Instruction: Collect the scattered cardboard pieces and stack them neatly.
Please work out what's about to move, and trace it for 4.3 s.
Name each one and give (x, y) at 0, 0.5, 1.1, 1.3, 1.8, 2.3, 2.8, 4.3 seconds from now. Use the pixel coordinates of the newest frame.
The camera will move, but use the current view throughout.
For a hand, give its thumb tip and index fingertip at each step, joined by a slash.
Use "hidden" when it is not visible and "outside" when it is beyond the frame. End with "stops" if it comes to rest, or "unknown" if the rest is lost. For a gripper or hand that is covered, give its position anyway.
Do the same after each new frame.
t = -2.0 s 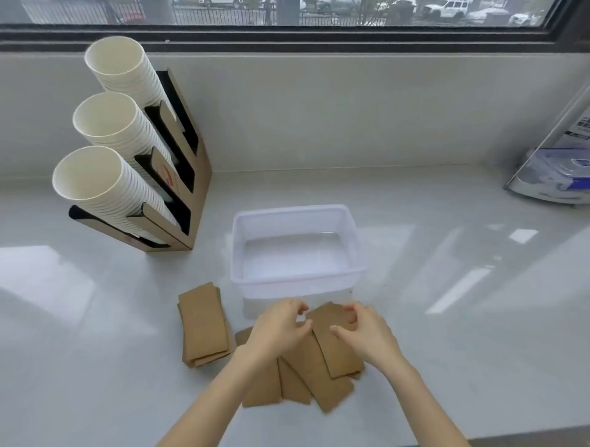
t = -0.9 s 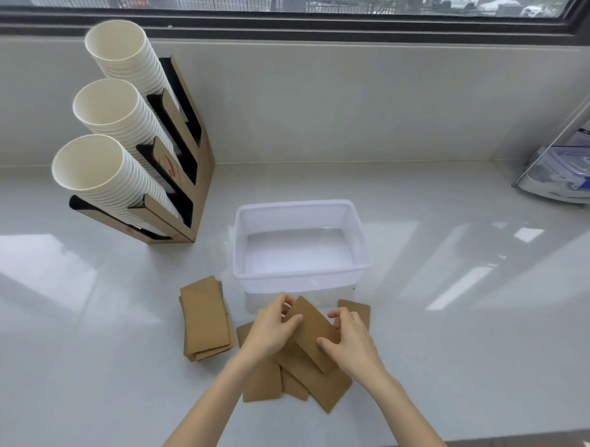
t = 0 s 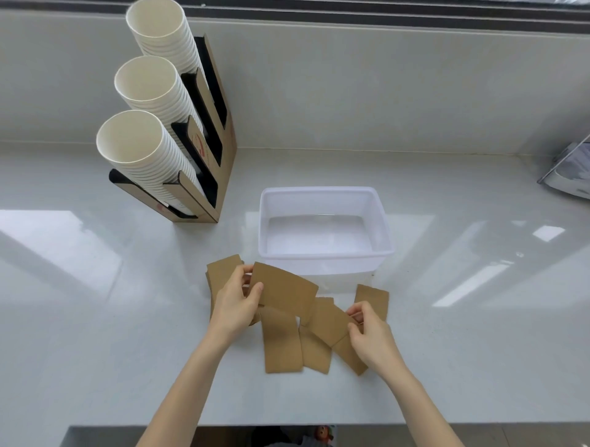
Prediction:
brown cardboard sleeve: (334, 324) (316, 311) (300, 312) (297, 311) (297, 309) (289, 315) hidden hidden
brown cardboard sleeve: (372, 306) (372, 306) (372, 306) (368, 317) (362, 307) (319, 303) (300, 307) (275, 297)
brown cardboard sleeve: (315, 347) (315, 347) (315, 347) (315, 347) (315, 347) (315, 347) (315, 347) (342, 307)
left hand: (259, 281)/(263, 269) (277, 292)/(282, 285) (284, 302)/(283, 291) (281, 300)/(280, 289) (280, 298)/(279, 288) (283, 296)/(281, 289) (291, 301)/(285, 289) (260, 292)/(254, 274)
right hand: (350, 319)/(344, 311) (326, 292)/(319, 285) (344, 299)/(356, 289) (349, 314)/(389, 308) (348, 325)/(378, 300) (326, 325)/(320, 287) (314, 322)/(297, 287) (349, 286)/(342, 268)

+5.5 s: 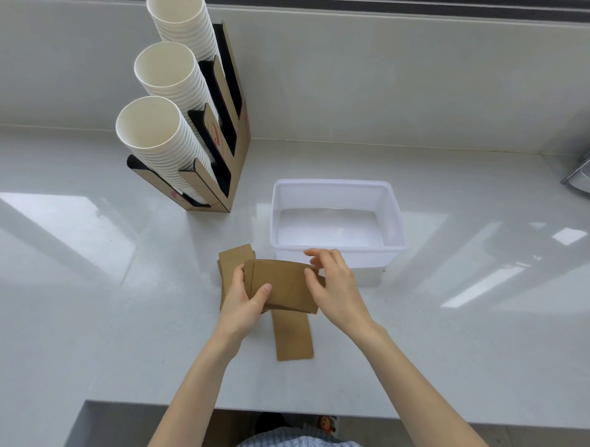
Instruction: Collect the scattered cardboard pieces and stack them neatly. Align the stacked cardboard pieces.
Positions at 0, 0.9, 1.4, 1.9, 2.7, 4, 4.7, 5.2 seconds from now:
brown cardboard sleeve: (288, 286) (257, 277) (269, 276) hidden hidden hidden hidden hidden
brown cardboard sleeve: (292, 332) (295, 318) (347, 296) (311, 289) (319, 293) (329, 309) (328, 307) (331, 297)
left hand: (266, 280)/(260, 261) (237, 275)/(228, 256) (250, 272)/(243, 253) (271, 277)/(268, 261) (304, 286)/(302, 270) (306, 312)/(301, 282) (303, 308)/(308, 300) (307, 292)/(309, 283)
right hand: (308, 266)/(303, 252) (297, 315)/(313, 299) (365, 280)/(349, 273) (319, 275)/(307, 263) (329, 296)/(341, 265) (352, 316)/(353, 280) (349, 307)/(345, 290) (346, 298)/(346, 284)

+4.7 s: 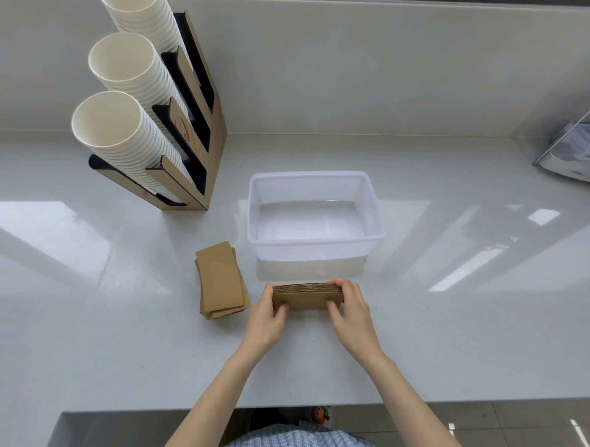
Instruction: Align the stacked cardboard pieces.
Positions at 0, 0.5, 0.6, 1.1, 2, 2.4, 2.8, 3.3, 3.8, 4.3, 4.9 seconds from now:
stack of brown cardboard sleeves: (221, 280) (221, 280) (221, 280) (221, 280) (201, 273) (204, 274) (208, 279) (214, 288) (222, 294) (222, 279) (269, 287)
brown cardboard sleeve: (307, 300) (308, 289) (302, 280) (243, 271) hidden hidden hidden hidden hidden hidden hidden
left hand: (284, 302)/(288, 294) (286, 286)/(287, 277) (280, 276)/(281, 268) (223, 253)/(222, 242) (205, 252)/(190, 244) (210, 254)/(205, 259) (213, 261)/(210, 263) (211, 272)/(215, 277) (228, 280)/(232, 280) (228, 272)/(214, 266) (256, 286)/(243, 272)
right hand: (329, 298)/(326, 281) (325, 289)/(326, 275) (320, 283)/(321, 271) (262, 264)/(261, 261) (226, 271)/(239, 261) (224, 275)/(243, 270) (230, 283)/(238, 277) (232, 281)/(234, 279) (237, 281)/(242, 275) (255, 289)/(256, 278) (290, 301)/(301, 275)

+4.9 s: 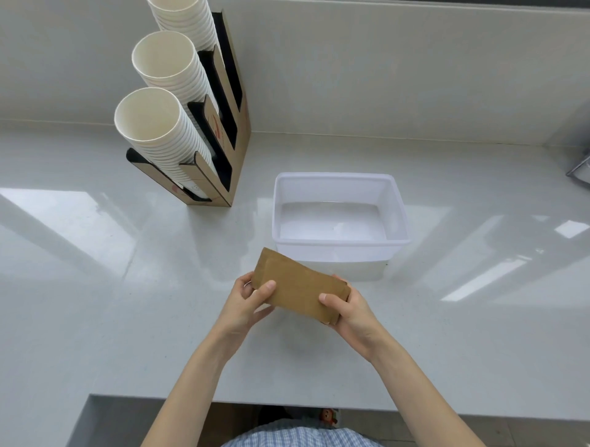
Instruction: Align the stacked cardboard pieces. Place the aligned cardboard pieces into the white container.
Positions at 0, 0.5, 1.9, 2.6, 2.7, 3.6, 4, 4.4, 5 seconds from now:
stack of brown cardboard sleeves: (300, 287) (319, 294) (321, 295) (320, 260) (317, 254) (309, 205) (317, 195) (302, 214) (293, 219)
left hand: (283, 285)/(266, 270) (303, 319)/(284, 275) (312, 319)/(295, 270) (304, 266)/(293, 231) (302, 259)/(297, 228) (301, 192)/(290, 169) (275, 175)/(271, 171) (278, 197)/(275, 197) (277, 197)/(275, 197)
right hand: (314, 302)/(323, 277) (335, 316)/(347, 267) (333, 315)/(351, 268) (335, 265)/(344, 233) (331, 260)/(340, 230) (309, 201)/(301, 202) (315, 191)/(311, 201) (298, 207)/(298, 220) (285, 209)/(295, 222)

